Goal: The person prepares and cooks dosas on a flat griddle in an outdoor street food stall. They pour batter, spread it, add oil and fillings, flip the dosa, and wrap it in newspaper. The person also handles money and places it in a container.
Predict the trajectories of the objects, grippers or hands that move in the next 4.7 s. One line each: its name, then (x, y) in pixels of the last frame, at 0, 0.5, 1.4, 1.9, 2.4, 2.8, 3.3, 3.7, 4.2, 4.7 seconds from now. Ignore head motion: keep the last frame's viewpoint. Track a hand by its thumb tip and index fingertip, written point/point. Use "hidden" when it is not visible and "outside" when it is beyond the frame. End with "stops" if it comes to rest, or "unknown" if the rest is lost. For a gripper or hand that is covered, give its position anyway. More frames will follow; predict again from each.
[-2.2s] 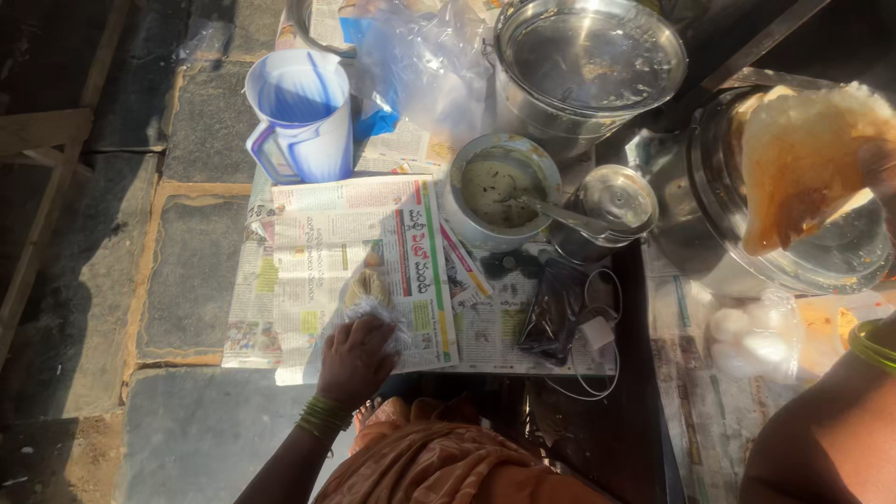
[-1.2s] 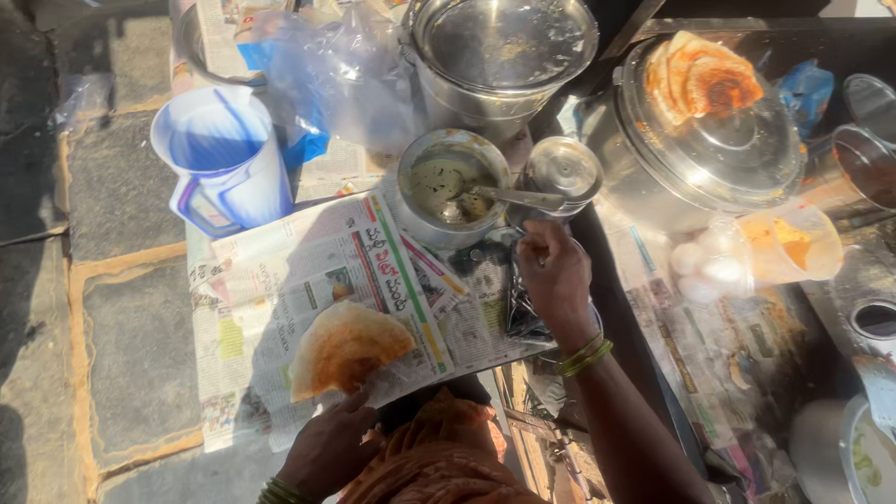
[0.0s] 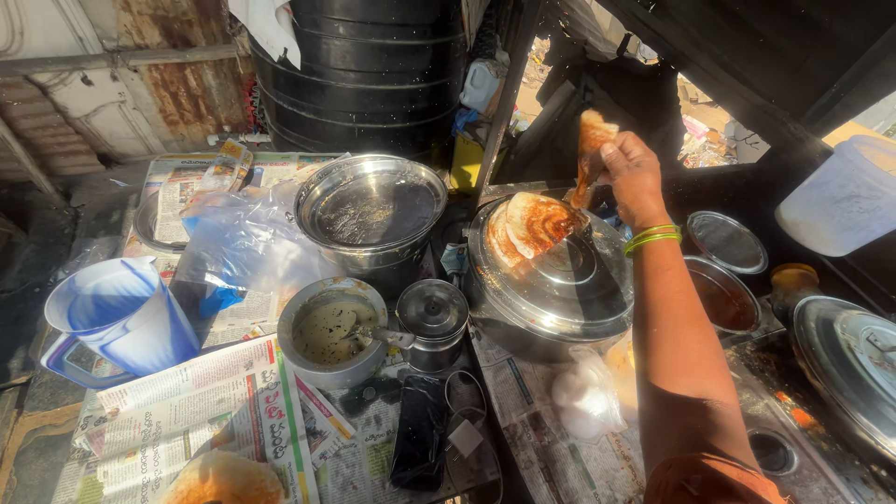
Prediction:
folded dosa with dark red patch: (591, 157) (536, 205) (554, 225) stops
domed steel lid with handle: (857, 367) (857, 367) (857, 367) (857, 367) (857, 367) (866, 373) outside outside outside outside
right hand: (596, 153)/(592, 159) (559, 191)/(554, 191) (706, 465)/(722, 446) outside outside outside outside outside outside outside

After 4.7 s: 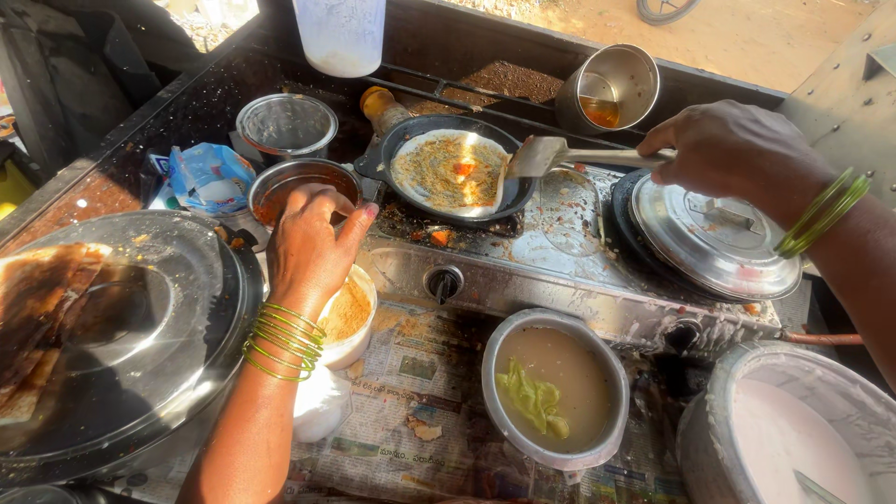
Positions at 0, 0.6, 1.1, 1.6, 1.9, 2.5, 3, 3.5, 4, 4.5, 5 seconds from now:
long steel spatula: (588, 155) (559, 203) (556, 192) (544, 192) (511, 174) (615, 163) (535, 188) (522, 230) (498, 221) outside outside
spiced dosa with red chutney spot: (451, 172) (451, 172) (452, 167) (456, 155) (438, 174) (447, 173) (432, 183) (425, 191) (418, 168) (192, 456) outside
left hand: (374, 211)/(349, 217) (405, 195)/(378, 190) (395, 193)/(375, 187) (368, 210)/(354, 205) (371, 221)/(356, 212) (374, 236)/(357, 225) (381, 280)/(371, 258) (413, 349)/(410, 333) (449, 336)/(452, 327) (321, 446)/(319, 413) outside
right hand: (657, 183)/(649, 160) (630, 254)/(623, 225) (586, 223)/(578, 197) (562, 214)/(558, 190) (575, 207)/(566, 189) (699, 188)/(681, 171) (598, 224)/(582, 204) (568, 257)/(554, 233) (533, 256)/(526, 229) outside/(452, 471) outside

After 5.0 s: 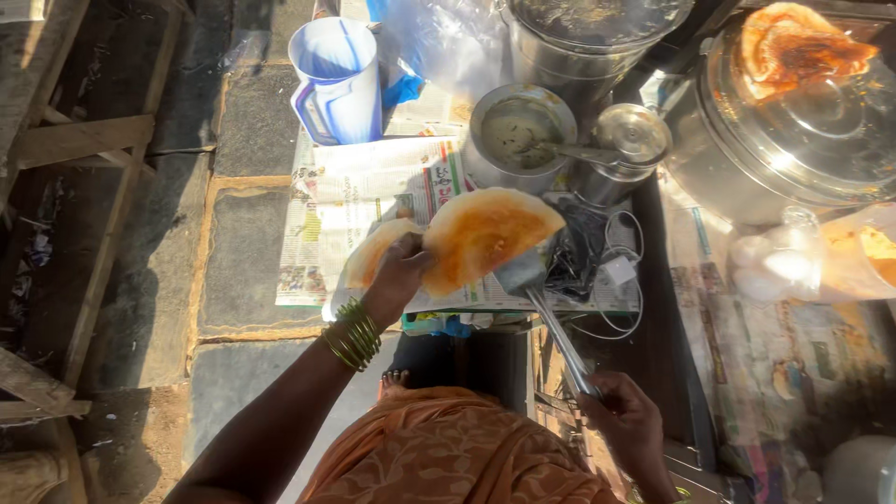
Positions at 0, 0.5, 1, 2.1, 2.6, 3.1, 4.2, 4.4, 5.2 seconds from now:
long steel spatula: (550, 319) (578, 343) outside outside stops
spiced dosa with red chutney spot: (487, 235) (406, 250) (477, 252) hidden hidden hidden hidden hidden hidden
left hand: (435, 254)/(438, 248) (370, 245)/(365, 218) (664, 311)/(654, 303) outside outside outside outside outside outside
right hand: (583, 399)/(588, 382) (600, 438)/(618, 422) outside outside outside outside outside outside outside

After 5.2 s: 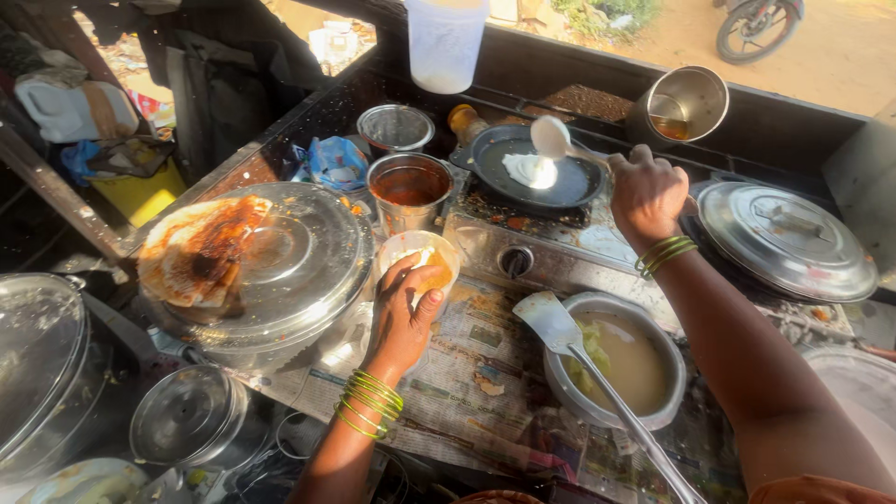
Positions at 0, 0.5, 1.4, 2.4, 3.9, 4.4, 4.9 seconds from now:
long steel spatula: (605, 385) (605, 385) (605, 385) (605, 385) (461, 193) (544, 145) (615, 128)
steel batter ladle: (577, 150) (541, 160) (529, 142) hidden hidden hidden hidden
left hand: (439, 290)/(434, 270) (440, 283)/(436, 261) (459, 242)/(418, 205) (463, 240)/(414, 202) (434, 231)/(383, 189) (428, 231)/(383, 191) (429, 232)/(406, 191)
right hand: (627, 168)/(614, 157) (582, 193)/(579, 176) (567, 169)/(564, 160) unknown

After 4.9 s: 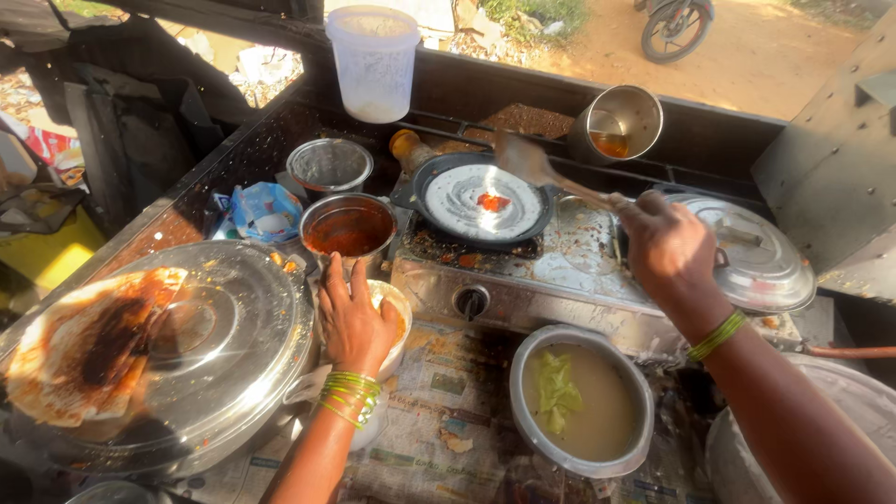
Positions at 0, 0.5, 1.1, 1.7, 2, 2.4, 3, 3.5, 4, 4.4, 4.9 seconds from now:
long steel spatula: (571, 186) (592, 151) (617, 107) (597, 119) (646, 113) (754, 279) outside (789, 271) (803, 248) (642, 180) (540, 218)
domed steel lid with handle: (739, 252) (739, 252) (739, 252) (739, 252) (739, 252) (739, 252) (739, 252) (710, 228) (746, 193) (584, 132) (468, 174)
left hand: (385, 301)/(356, 259) (383, 293)/(367, 266) (391, 296)/(379, 273) (455, 341)/(458, 317) (521, 383)/(502, 339) (545, 437)/(504, 347) (553, 432)/(513, 347) (522, 435)/(504, 363) (522, 430)/(510, 371) (520, 435)/(510, 379) (511, 425)/(501, 370)
right hand: (630, 210)/(616, 195) (643, 139)/(644, 144) (694, 110)/(663, 110) (646, 182)/(637, 155) (659, 227)/(665, 193) (804, 334)/(795, 304) outside (839, 332)/(835, 313) (836, 322)/(849, 300) (676, 262)/(685, 237) (589, 275)/(587, 248)

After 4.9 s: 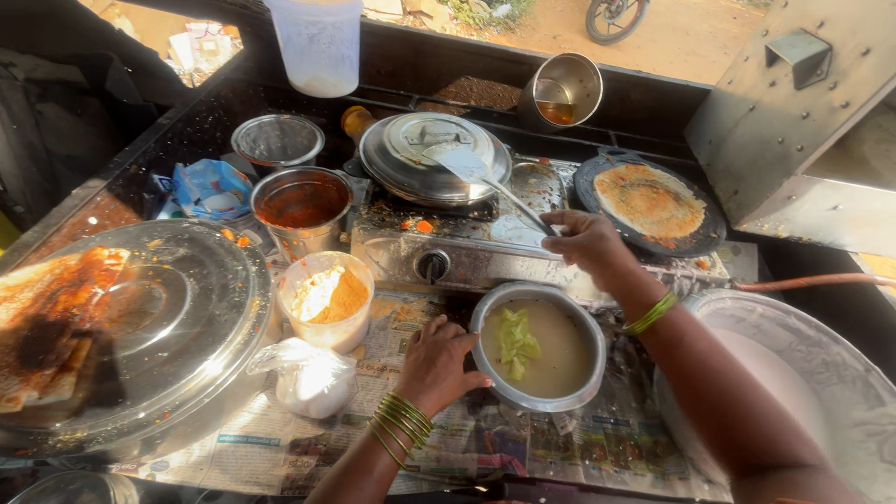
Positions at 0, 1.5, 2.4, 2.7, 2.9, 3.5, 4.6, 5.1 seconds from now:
long steel spatula: (504, 192) (779, 229) (676, 203) (712, 211) (723, 213) hidden hidden hidden
domed steel lid with handle: (434, 155) (466, 138) stops
round browned dosa with spice topping: (648, 200) (678, 175) (664, 165) (655, 167) (668, 163) (641, 213) stops
left hand: (487, 386)/(475, 337) (637, 286)/(628, 251) (619, 321)/(612, 290) (611, 310)/(599, 282) (609, 300)/(599, 273) (597, 274)/(586, 250) (532, 306)/(509, 264) (406, 348)/(355, 291)
right hand: (551, 242)/(549, 217) (834, 265)/(816, 248) (714, 252)/(705, 230) (739, 250)/(732, 229) (747, 241)/(739, 221) (633, 127)/(644, 134) (535, 128)/(533, 124) (327, 232)/(325, 236)

